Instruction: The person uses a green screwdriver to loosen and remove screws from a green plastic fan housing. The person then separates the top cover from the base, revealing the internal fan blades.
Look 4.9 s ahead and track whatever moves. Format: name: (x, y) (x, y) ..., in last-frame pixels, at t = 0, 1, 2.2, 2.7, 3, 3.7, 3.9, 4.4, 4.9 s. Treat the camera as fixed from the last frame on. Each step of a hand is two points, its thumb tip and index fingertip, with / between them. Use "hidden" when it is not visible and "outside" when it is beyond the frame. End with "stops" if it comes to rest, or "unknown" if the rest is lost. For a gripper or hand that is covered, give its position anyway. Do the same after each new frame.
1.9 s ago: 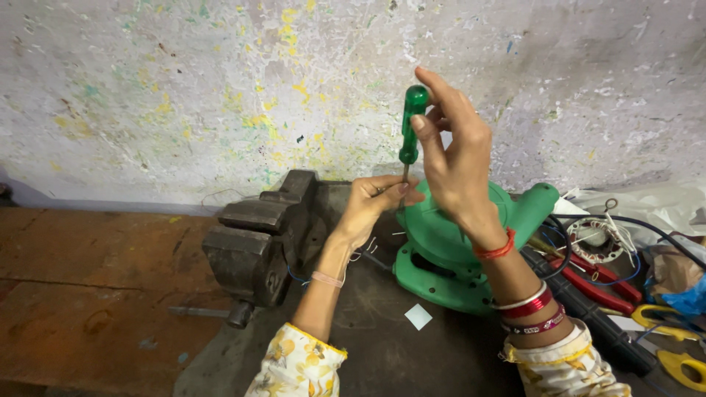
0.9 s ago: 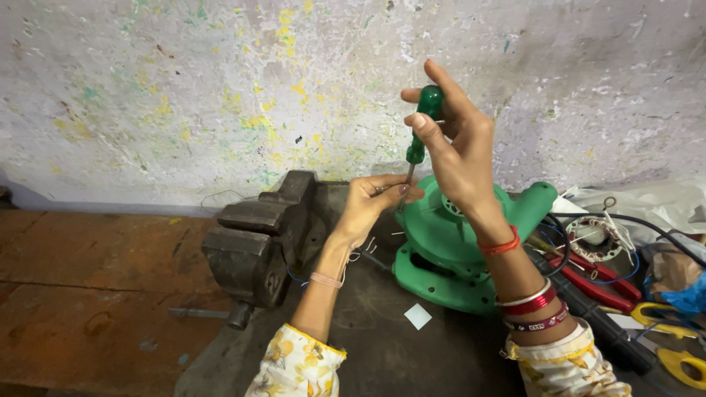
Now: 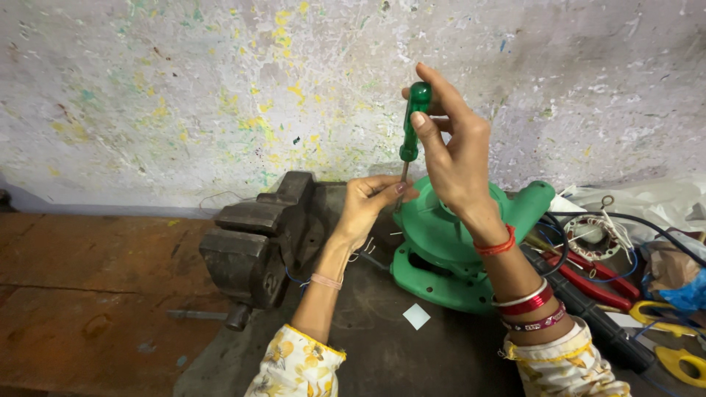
green-handled screwdriver: (411, 139) (399, 143) (413, 142) (421, 137) (429, 131) (439, 127) stops
left hand: (403, 187)/(411, 183) (408, 192)/(401, 188) (392, 192)/(398, 184) (394, 218)/(393, 203) (397, 213)/(393, 205) (399, 213)/(392, 205) (395, 220)/(399, 201) stops
right hand: (413, 115)/(421, 64) (395, 127)/(407, 91) (410, 119)/(419, 74) (419, 112)/(431, 71) (431, 105)/(444, 64) (442, 97)/(459, 57) stops

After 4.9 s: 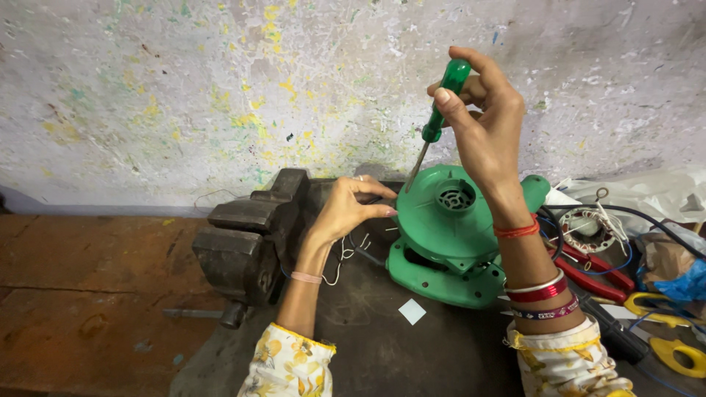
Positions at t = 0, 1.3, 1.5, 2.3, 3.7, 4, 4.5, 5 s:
green-handled screwdriver: (435, 122) (437, 123) (436, 123) (464, 115) (529, 145) (537, 149) (542, 148) (548, 145)
green plastic fan housing cover: (455, 212) (455, 212) (455, 212) (455, 212) (456, 209) (460, 208) (464, 207) (469, 198)
left hand: (392, 214)/(392, 196) (330, 246)/(330, 246) (330, 247)/(331, 247) (412, 207)/(407, 176) (413, 252)/(410, 172) (414, 244)/(417, 180) (418, 222)/(415, 173) (430, 237)/(425, 169)
right hand: (436, 91)/(452, 50) (443, 92)/(458, 50) (442, 91)/(458, 48) (466, 77)/(490, 37) (544, 122)/(555, 108) (555, 129)/(558, 121) (564, 131)/(567, 123) (576, 123)/(578, 116)

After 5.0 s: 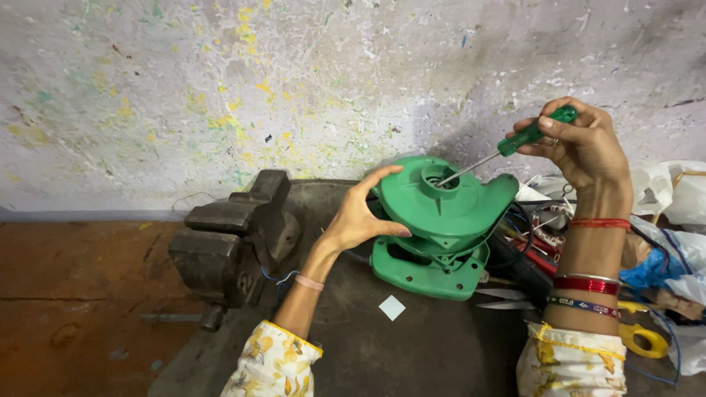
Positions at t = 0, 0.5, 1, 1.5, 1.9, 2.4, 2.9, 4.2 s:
green-handled screwdriver: (515, 142) (599, 109) (550, 203) (541, 215) (525, 210) stops
green plastic fan housing cover: (442, 195) (437, 185) (412, 154) (355, 153) (347, 147) (379, 153) (384, 164) (386, 148)
left hand: (408, 235)/(402, 168) (405, 215)/(392, 168) (361, 178)/(353, 168) (294, 156)/(311, 166) (290, 155)/(298, 185) (318, 157)/(334, 178) (323, 160)/(338, 159) (327, 159)/(334, 146)
right hand: (541, 120)/(543, 114) (649, 90)/(648, 84) (544, 171)/(548, 168) (532, 179)/(531, 179) (530, 163)/(537, 156) (453, 134)/(452, 132) (496, 119)/(488, 123) (355, 199)/(349, 150)

